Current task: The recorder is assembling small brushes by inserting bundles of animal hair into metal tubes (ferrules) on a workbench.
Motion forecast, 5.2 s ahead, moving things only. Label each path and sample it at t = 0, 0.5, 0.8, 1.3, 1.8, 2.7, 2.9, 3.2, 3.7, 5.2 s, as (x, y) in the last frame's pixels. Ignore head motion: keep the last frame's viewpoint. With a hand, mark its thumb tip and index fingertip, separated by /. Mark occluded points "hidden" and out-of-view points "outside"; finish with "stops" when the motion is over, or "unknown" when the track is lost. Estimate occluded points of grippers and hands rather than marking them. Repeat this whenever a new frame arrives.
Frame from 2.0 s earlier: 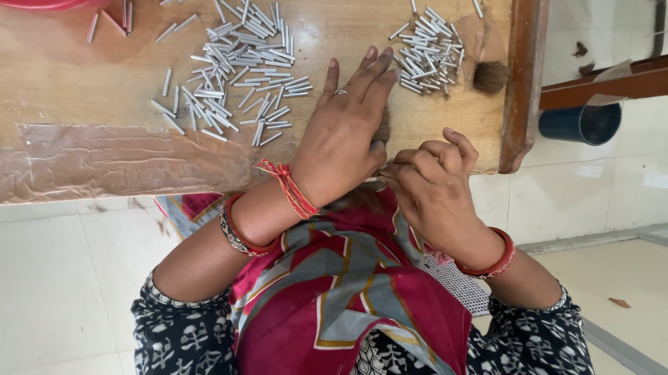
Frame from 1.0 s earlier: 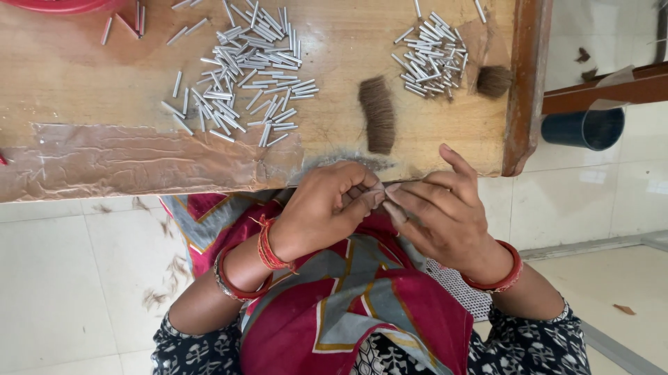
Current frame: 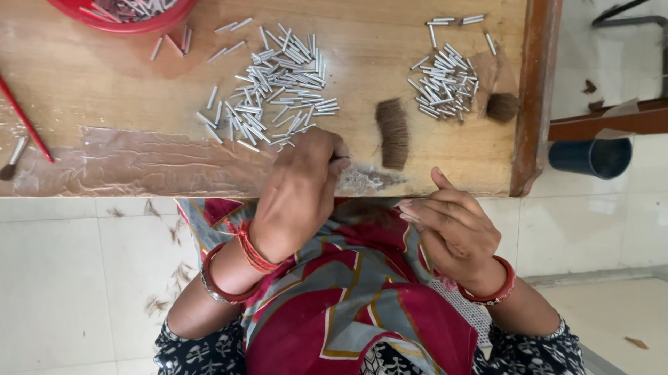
silver metal ferrule: (339, 158) (407, 214) (409, 216) (404, 203) (405, 206) (437, 147) stops
left hand: (336, 163)/(336, 151) (396, 203)/(396, 197) (397, 207)/(396, 202) (389, 199)/(386, 191) (392, 206)/(389, 194) (388, 160)/(397, 149) (394, 166)/(406, 136) (393, 169)/(413, 124) (392, 167)/(409, 125) (382, 208)/(383, 205)
right hand: (419, 212)/(407, 203) (416, 221)/(420, 212) (410, 220)/(414, 211) (415, 210)/(411, 196) (415, 217)/(411, 201) (432, 196)/(403, 180) (424, 198)/(409, 187) (406, 195)/(404, 185) (405, 202)/(402, 191) (416, 216)/(405, 202)

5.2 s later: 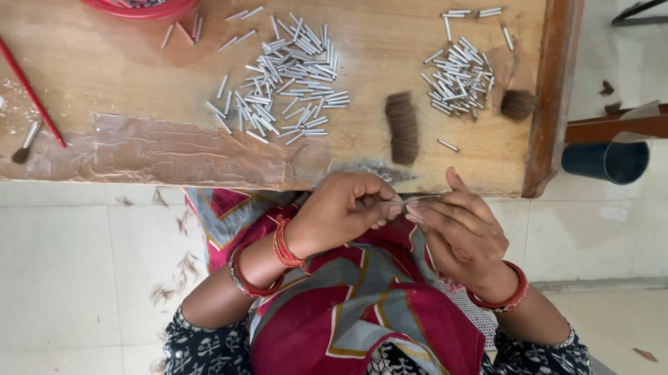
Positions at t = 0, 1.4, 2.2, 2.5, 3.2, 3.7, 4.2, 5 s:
silver metal ferrule: hidden (417, 215) (416, 204) (417, 207) (418, 215) (445, 153) stops
left hand: (391, 208)/(393, 204) (407, 202)/(407, 196) (400, 197)/(397, 189) (401, 203)/(399, 195) (404, 210)/(399, 206) (397, 153)/(405, 138) (402, 173)/(422, 129) (404, 170)/(416, 132)
right hand: (425, 217)/(415, 202) (427, 222)/(429, 214) (421, 210)/(425, 197) (422, 215)/(421, 198) (425, 223)/(421, 206) (438, 199)/(412, 182) (418, 203)/(414, 190) (416, 205)/(412, 190)

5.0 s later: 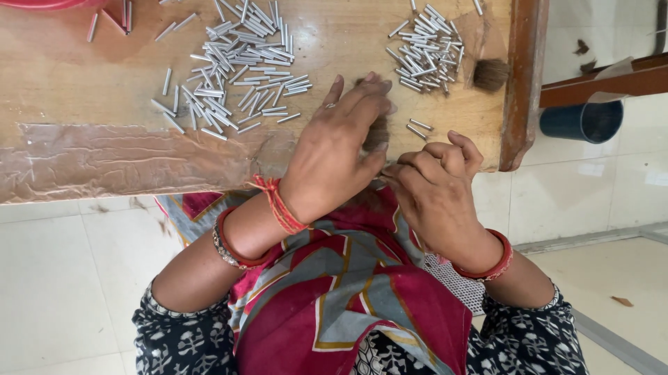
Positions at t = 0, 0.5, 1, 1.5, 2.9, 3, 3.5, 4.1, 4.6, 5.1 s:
silver metal ferrule: (330, 96) (330, 96) (330, 96) (330, 96) (388, 190) (389, 189) (389, 194) (385, 205) (413, 124) (413, 124)
left hand: (377, 151)/(385, 109) (361, 188)/(354, 173) (380, 196)/(374, 197) (353, 138)/(348, 123) (372, 184)/(366, 173) (372, 185)/(368, 174) (376, 193)/(371, 183) (377, 202)/(368, 198) (374, 129)/(381, 105) (374, 150)/(389, 105)
right hand: (394, 186)/(389, 171) (386, 189)/(384, 181) (389, 206)/(389, 180) (414, 195)/(401, 181) (394, 194)/(394, 181) (399, 193)/(396, 180) (398, 204)/(395, 187) (401, 215)/(392, 201) (418, 178)/(389, 163) (401, 181)/(391, 167)

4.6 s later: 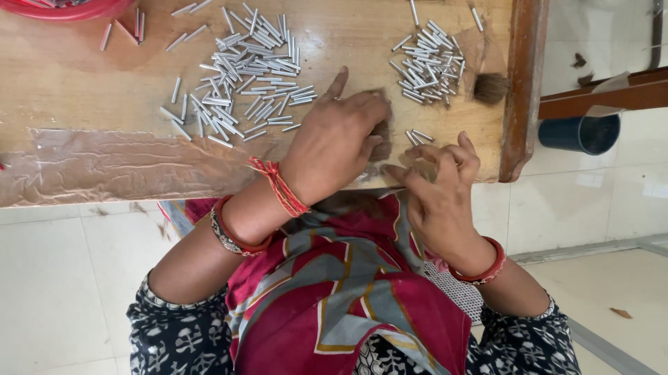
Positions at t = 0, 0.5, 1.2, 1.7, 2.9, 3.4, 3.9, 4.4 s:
silver metal ferrule: (292, 127) (292, 127) (292, 127) (292, 127) hidden (304, 128) (390, 204) (395, 206)
left hand: (375, 139)/(382, 116) (374, 159)/(390, 116) (375, 152)/(390, 103) (351, 168)/(346, 137) (321, 139)/(315, 139) (297, 125)/(297, 117) (379, 193)/(379, 183) (381, 195)/(380, 191)
right hand: (417, 186)/(389, 172) (401, 189)/(391, 176) (395, 192)/(388, 182) (398, 195)/(385, 175) (414, 201)/(400, 188) (403, 202)/(395, 194) (405, 209)/(405, 201) (399, 210)/(403, 203)

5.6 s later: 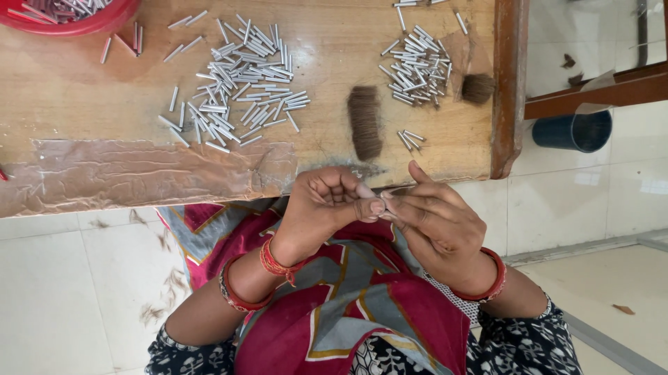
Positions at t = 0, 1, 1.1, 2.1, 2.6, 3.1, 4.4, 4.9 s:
silver metal ferrule: (384, 206) hidden hidden hidden (424, 140) stops
left hand: (372, 204)/(368, 199) (359, 141)/(369, 122) (368, 153)/(378, 113) (375, 154)/(376, 108) (350, 189)/(343, 177) (372, 202)/(368, 206) (370, 199)/(371, 185) (371, 199)/(370, 191)
right hand: (395, 213)/(387, 199) (404, 175)/(377, 161) (402, 179)/(381, 165) (385, 187)/(379, 178) (379, 197)/(376, 185) (383, 214)/(380, 189) (396, 215)/(398, 206) (389, 207)/(390, 197)

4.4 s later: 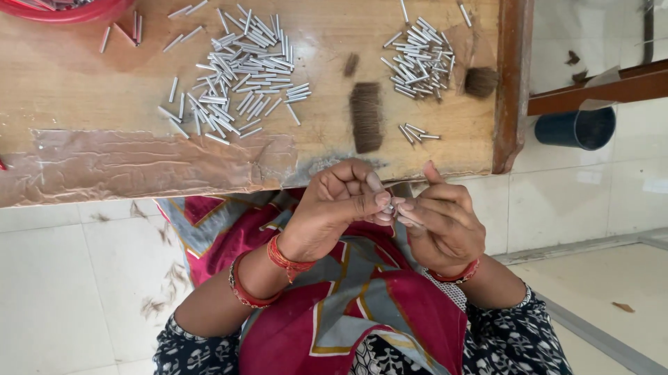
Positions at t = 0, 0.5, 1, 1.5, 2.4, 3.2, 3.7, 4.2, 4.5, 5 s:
silver metal ferrule: (388, 208) (389, 205) (387, 199) (388, 187) (412, 135) stops
silver metal ferrule: (292, 114) (292, 114) (292, 114) (292, 114) (292, 114) (292, 114) (292, 114) (292, 114) (292, 114) (306, 128)
thin brown hair bundle: hidden hidden hidden hidden hidden hidden (374, 185) (375, 194) (382, 188) (393, 191)
left hand: (375, 196)/(376, 183) (376, 197)/(374, 189) (373, 197)/(369, 187) (376, 189)/(373, 181) (371, 159)/(383, 112) (371, 154)/(385, 114) (346, 181)/(341, 167) (367, 204)/(363, 199) (370, 208)/(372, 208) (299, 126)/(300, 117)
right hand: (400, 213)/(403, 204) (393, 204)/(394, 194) (386, 208)/(392, 179) (399, 195)/(395, 181) (389, 187)/(382, 176) (388, 190)/(385, 180) (381, 194)/(378, 183) (381, 212)/(381, 189) (392, 212)/(383, 198) (396, 204)/(388, 193)

